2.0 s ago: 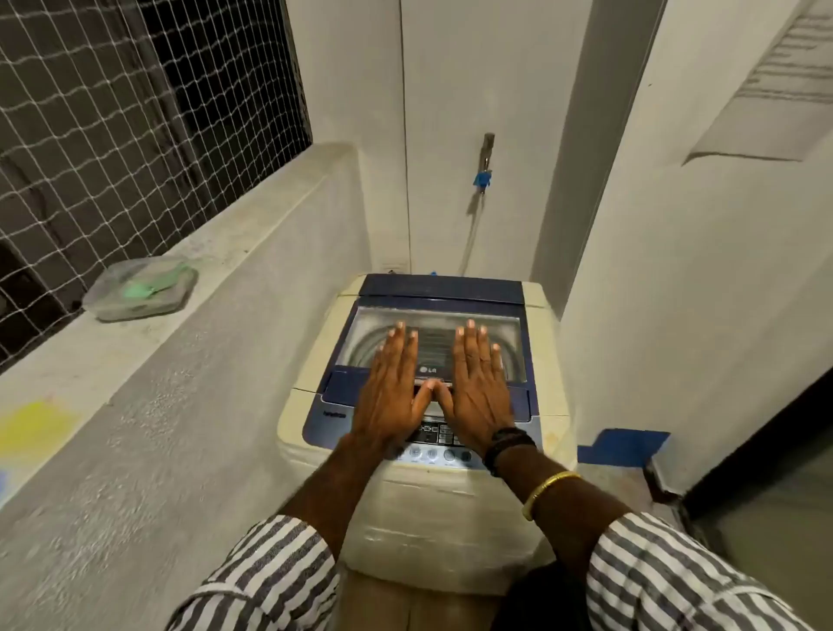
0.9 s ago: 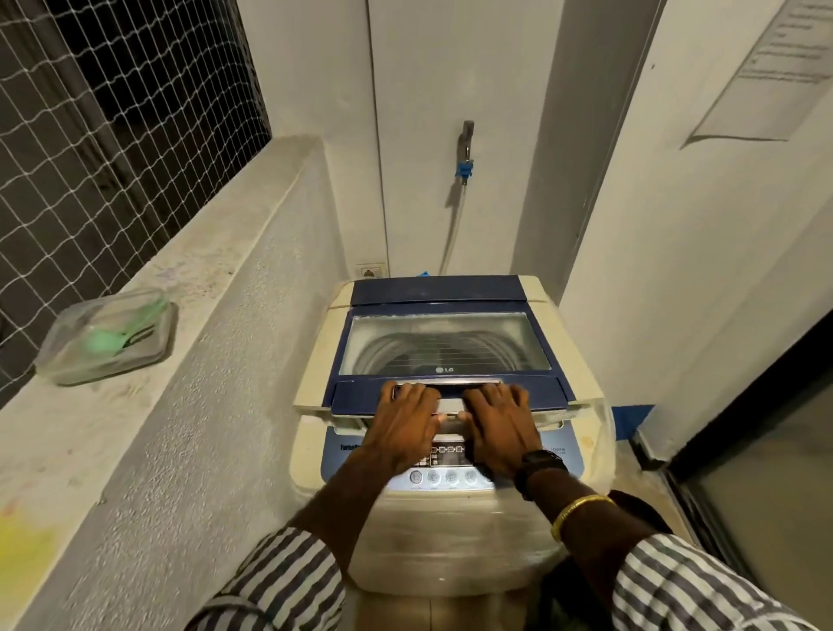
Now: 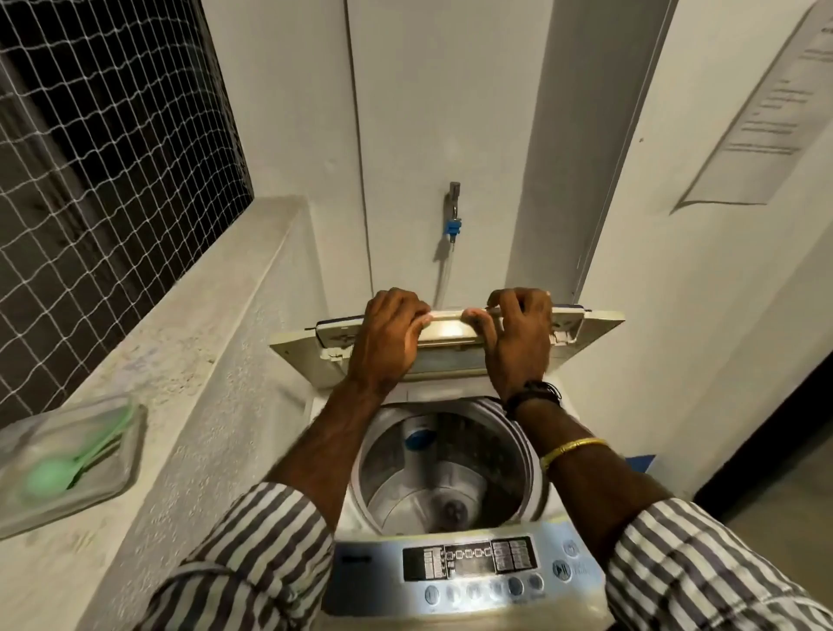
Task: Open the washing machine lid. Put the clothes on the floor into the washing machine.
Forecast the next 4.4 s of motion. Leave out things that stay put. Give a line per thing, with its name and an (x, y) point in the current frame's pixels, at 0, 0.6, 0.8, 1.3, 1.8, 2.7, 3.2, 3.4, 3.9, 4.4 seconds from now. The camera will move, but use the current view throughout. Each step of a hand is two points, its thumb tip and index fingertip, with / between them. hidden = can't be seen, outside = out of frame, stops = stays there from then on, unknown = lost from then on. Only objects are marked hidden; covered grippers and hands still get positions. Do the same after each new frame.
washing machine lid: (448, 349) (440, 313) (438, 311) (434, 308) stops
left hand: (421, 316)/(422, 311) (413, 253)/(409, 235) (414, 250)/(407, 225) (413, 250)/(405, 222) (415, 259)/(407, 219) (444, 323)/(414, 276) (484, 399)/(444, 340) (531, 462)/(477, 392) (610, 541)/(554, 461) (713, 611)/(662, 534)
right hand: (475, 305)/(490, 309) (468, 246)/(466, 237) (462, 247)/(464, 228) (456, 242)/(459, 222) (456, 249)/(469, 220) (454, 320)/(480, 280) (501, 396)/(527, 339) (539, 448)/(568, 387) (640, 541)/(670, 472) (765, 630)/(812, 578)

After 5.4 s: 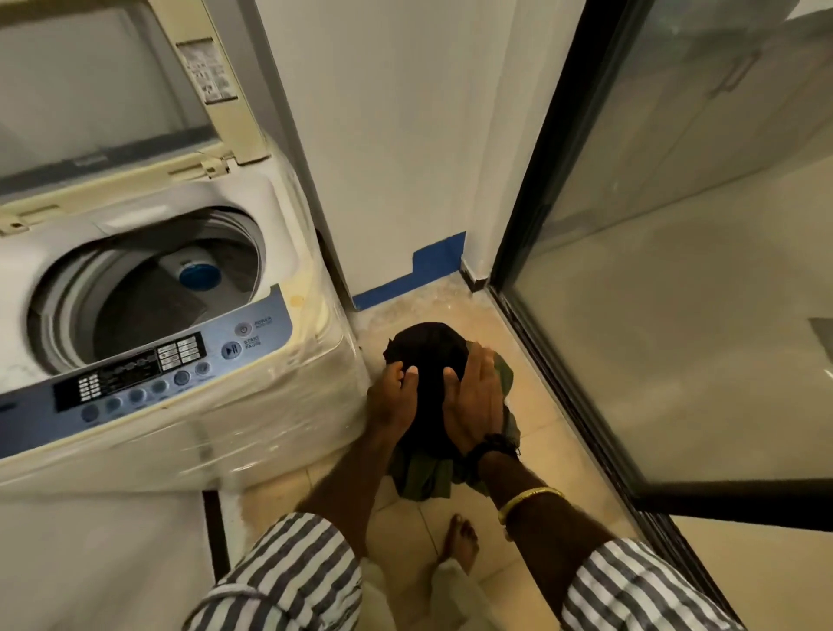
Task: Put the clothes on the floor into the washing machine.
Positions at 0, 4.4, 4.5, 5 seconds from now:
black garment: (428, 371) (350, 235) (322, 230) (153, 213)
left hand: (411, 367)/(400, 360) (270, 208)/(285, 241) (238, 194)/(263, 242) (48, 186)/(100, 227)
right hand: (449, 367)/(476, 343) (433, 147)/(359, 188) (394, 137)/(329, 175) (137, 144)/(160, 154)

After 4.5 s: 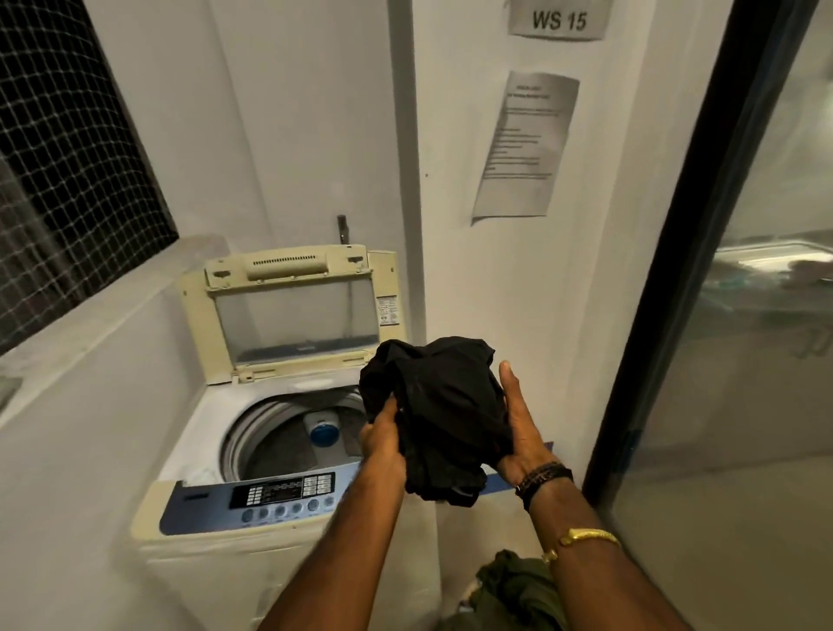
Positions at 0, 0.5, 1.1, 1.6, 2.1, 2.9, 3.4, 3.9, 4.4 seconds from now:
black garment: (440, 414) (334, 384) (287, 415) (306, 465) (306, 465) hidden hidden hidden hidden
left hand: (404, 385)/(402, 415) (304, 365)/(305, 389) (266, 397)/(267, 405) (276, 424)/(275, 438) (280, 415)/(282, 416) (328, 421)/(329, 432) (386, 487)/(389, 496) (471, 516)/(472, 518) (512, 561)/(515, 557)
right hand: (498, 369)/(457, 382) (360, 353)/(361, 356) (310, 388)/(310, 386) (324, 417)/(332, 412) (318, 415)/(316, 410) (352, 443)/(346, 439) (415, 505)/(410, 501) (493, 528)/(490, 525) (535, 566)/(532, 564)

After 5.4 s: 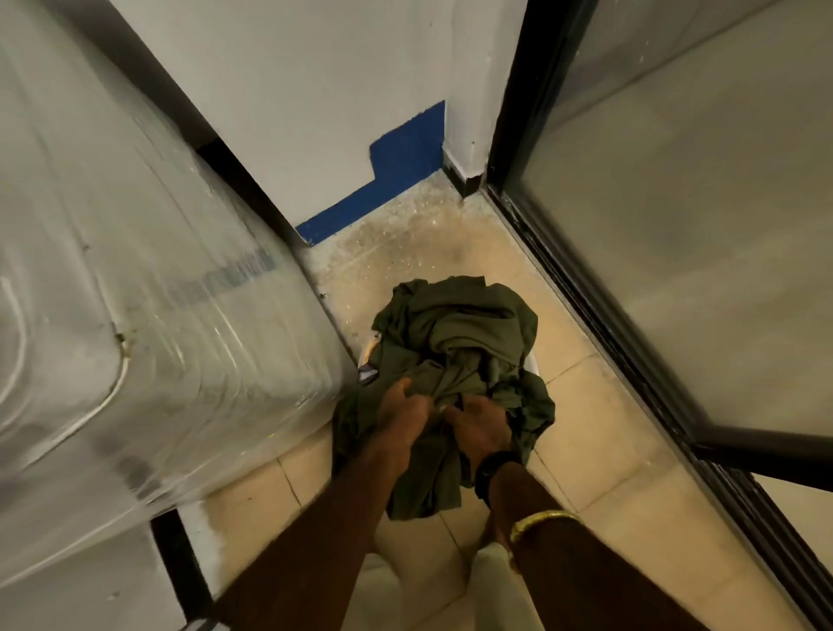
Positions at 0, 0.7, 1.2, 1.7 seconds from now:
left hand: (428, 402)/(413, 378) (433, 359)/(426, 397) (427, 393)/(421, 375) (451, 412)/(470, 404)
right hand: (436, 407)/(443, 409) (444, 423)/(438, 412) (518, 384)/(526, 363) (457, 381)/(475, 373)

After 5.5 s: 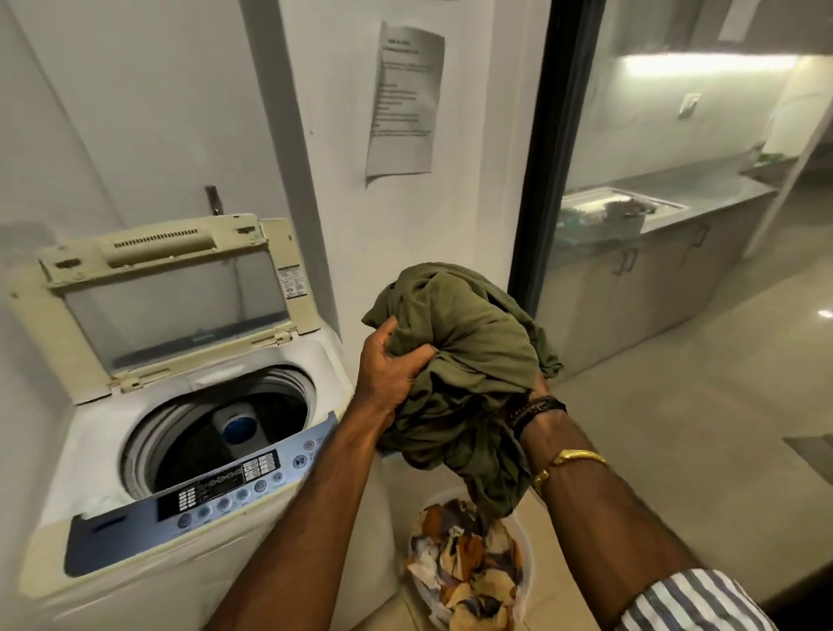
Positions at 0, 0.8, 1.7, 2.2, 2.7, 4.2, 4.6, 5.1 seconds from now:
olive green cloth: (462, 371) (292, 311) (203, 370) (230, 407) (240, 420) (214, 460) stops
left hand: (433, 345)/(429, 328) (215, 279)/(204, 267) (98, 340)/(86, 322) (141, 347)/(136, 335) (175, 367)/(149, 367) (203, 401)/(201, 398) (189, 402)/(191, 406) (216, 403)/(219, 406)

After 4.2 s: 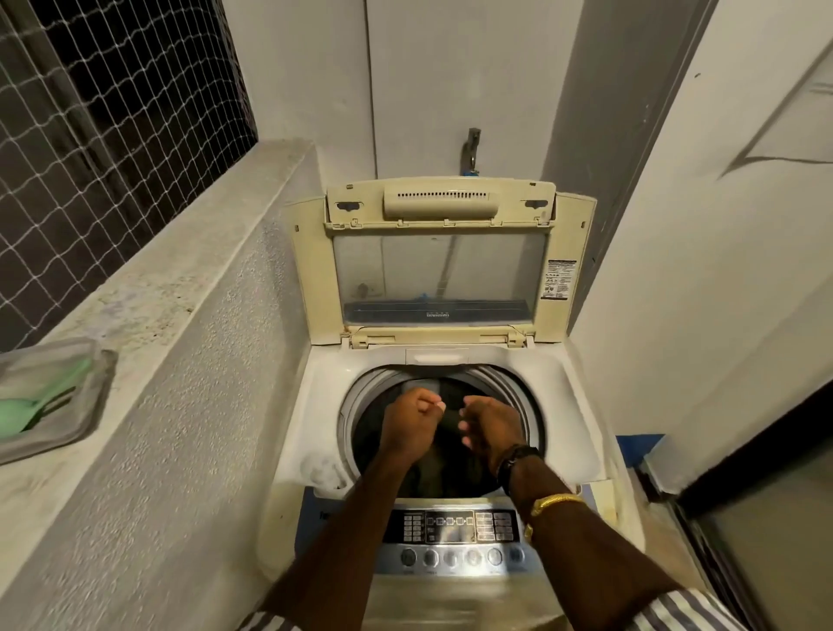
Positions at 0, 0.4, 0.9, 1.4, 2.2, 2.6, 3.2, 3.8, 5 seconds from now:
left hand: (442, 408)/(442, 405) (445, 423)/(447, 429) (491, 455)/(492, 459) (633, 537)/(632, 542) outside outside outside outside outside
right hand: (466, 408)/(461, 403) (478, 428)/(472, 427) (528, 464)/(522, 464) (680, 561)/(671, 556) outside outside outside outside outside

